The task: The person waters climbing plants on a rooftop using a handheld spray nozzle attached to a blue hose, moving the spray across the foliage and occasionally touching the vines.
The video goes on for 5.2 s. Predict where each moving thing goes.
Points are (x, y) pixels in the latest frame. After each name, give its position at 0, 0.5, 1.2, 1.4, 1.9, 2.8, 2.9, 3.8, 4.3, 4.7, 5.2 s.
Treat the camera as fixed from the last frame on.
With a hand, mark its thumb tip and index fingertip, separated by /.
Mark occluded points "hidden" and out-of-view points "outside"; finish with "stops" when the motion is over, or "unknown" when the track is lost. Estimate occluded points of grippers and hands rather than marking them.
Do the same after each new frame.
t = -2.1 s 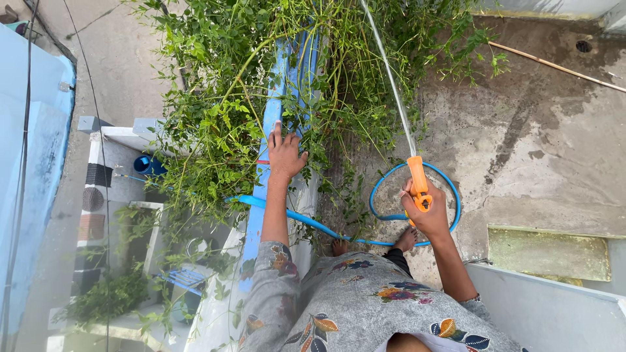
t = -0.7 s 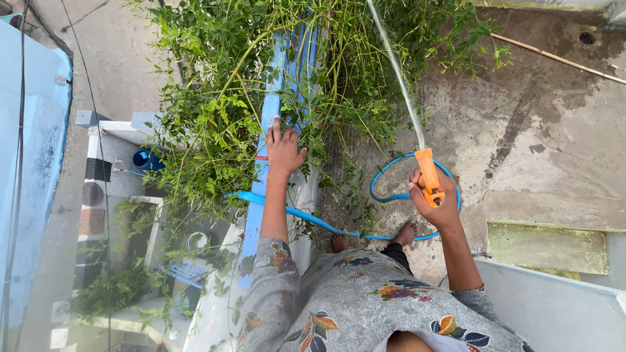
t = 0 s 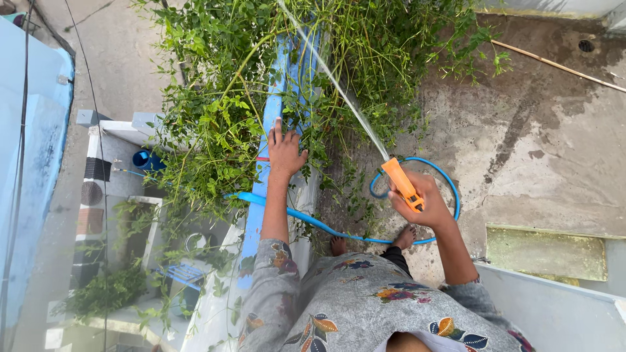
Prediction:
orange spray nozzle: (403, 185) (428, 189) (502, 195) (434, 189) (453, 196) (465, 204) (455, 209) (412, 214) (410, 206) (410, 219) (406, 209)
blue garden hose: (391, 242) (392, 241) (400, 238) (403, 236) (440, 236) (449, 157) (441, 160) (419, 166) stops
left hand: (305, 152)/(295, 135) (305, 154)/(295, 137) (312, 147)/(298, 129) (317, 140)/(299, 126) (318, 96)/(313, 97) (201, 60)/(197, 38) (169, 69)/(172, 42) (150, 108)/(149, 76) (156, 115)/(157, 86) stops
right hand: (391, 196)/(396, 191) (417, 202)/(419, 198) (483, 191)/(496, 188) (428, 209)/(425, 205) (446, 213)/(447, 209) (454, 219)/(455, 213) (445, 224)/(448, 217) (408, 228)/(409, 222) (405, 223)/(407, 216) (405, 233)/(407, 225) (401, 224)/(404, 219)

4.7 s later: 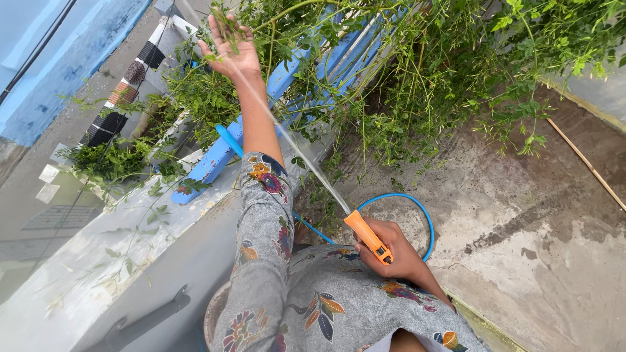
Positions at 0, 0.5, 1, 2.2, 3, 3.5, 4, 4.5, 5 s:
orange spray nozzle: (369, 238) (371, 227) (384, 211) (380, 232) (425, 205) (407, 215) (436, 243) (471, 237) (467, 240)
blue garden hose: (403, 196) (403, 195) (414, 198) (417, 198) (393, 272) (392, 272) (385, 260) (386, 260) (390, 264)
left hand: (199, 42)/(210, 15) (198, 43)/(209, 17) (195, 47)/(204, 20) (192, 49)/(203, 23) (193, 59)/(202, 31) (185, 54)/(199, 34) (219, 48)/(221, 52) (290, 1)/outside (393, 119)/(395, 117)
right hand: (358, 248)/(364, 241) (360, 239)/(364, 235) (369, 222)/(373, 220) (370, 247)/(376, 242) (405, 214)/(408, 210) (390, 228)/(395, 225) (413, 254)/(421, 249) (443, 235)/(451, 231) (441, 235)/(450, 233)

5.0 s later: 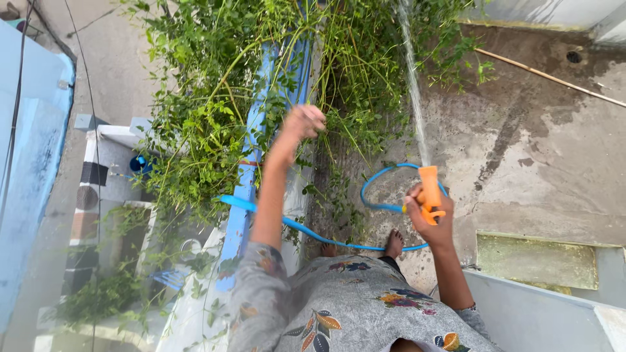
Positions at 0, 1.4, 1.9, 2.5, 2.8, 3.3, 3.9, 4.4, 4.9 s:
orange spray nozzle: (429, 194) (437, 174) (477, 189) (357, 129) (294, 106) (285, 125) (324, 120) (362, 69) (396, 84)
blue garden hose: (377, 248) (389, 249) (392, 246) (392, 249) (388, 248) (378, 250) (387, 251) (445, 242) (394, 248)
left hand: (315, 118)/(317, 115) (415, 209)/(419, 165) (432, 225)/(440, 173) (371, 168)/(362, 130) (285, 145)/(310, 120) (279, 159)/(301, 136) (318, 159)/(334, 130) (362, 116)/(364, 93) (397, 126)/(387, 101)
right hand: (407, 199)/(413, 194) (418, 179)/(426, 170) (450, 181)/(463, 177) (437, 187)/(470, 159) (426, 182)/(445, 162) (402, 185)/(412, 166) (377, 174)/(373, 165) (337, 246)/(327, 237) (368, 173)/(343, 163)

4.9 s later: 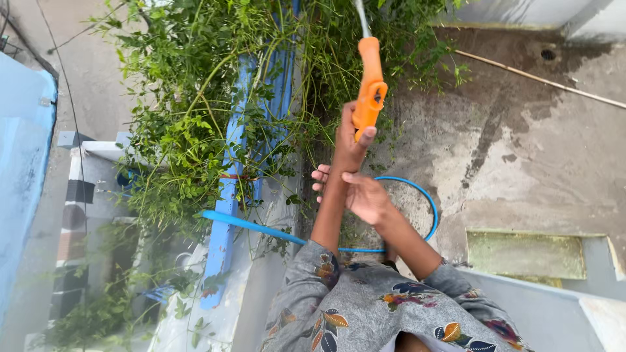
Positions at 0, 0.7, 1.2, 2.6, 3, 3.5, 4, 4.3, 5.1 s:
orange spray nozzle: (370, 88) (359, 102) (430, 128) (405, 154) (407, 152) (406, 137) (412, 133) (411, 130) (371, 153)
blue garden hose: (377, 251) (379, 254) (377, 243) (366, 251) (375, 260) (399, 243) (417, 234) (406, 231) (436, 226)
left hand: (372, 130)/(363, 105) (359, 143)/(357, 121) (396, 144)/(406, 117) (297, 156)/(291, 135) (263, 183)/(264, 159) (241, 211)/(227, 208) (258, 228)/(247, 219) (266, 238)/(256, 233) (430, 282)/(421, 283)
right hand: (347, 177)/(323, 168) (376, 179)/(382, 163) (400, 145)/(413, 121) (389, 166)/(391, 156) (393, 167)/(393, 158) (395, 156)/(393, 147) (401, 152)/(399, 145) (402, 147)/(398, 142) (373, 172)/(368, 166)

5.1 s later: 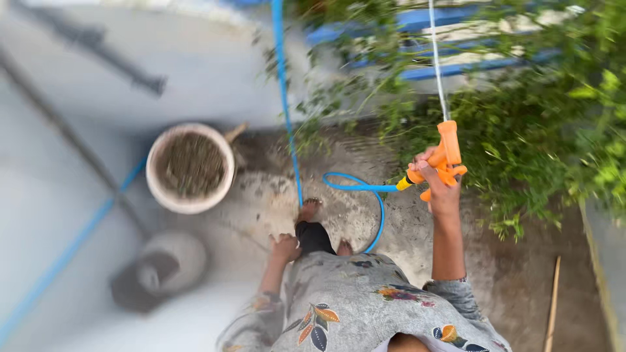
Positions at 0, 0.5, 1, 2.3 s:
orange spray nozzle: (444, 158) (395, 171) (407, 197) (412, 204)
blue garden hose: (377, 238) (285, 238) (279, 253) (296, 278)
left hand: (302, 247)/(299, 241) (306, 268)/(297, 258) (305, 293)/(293, 290) (294, 310)/(289, 312)
right hand: (421, 166)/(427, 158) (375, 179)/(380, 173) (387, 200)/(394, 195) (391, 204)/(400, 196)

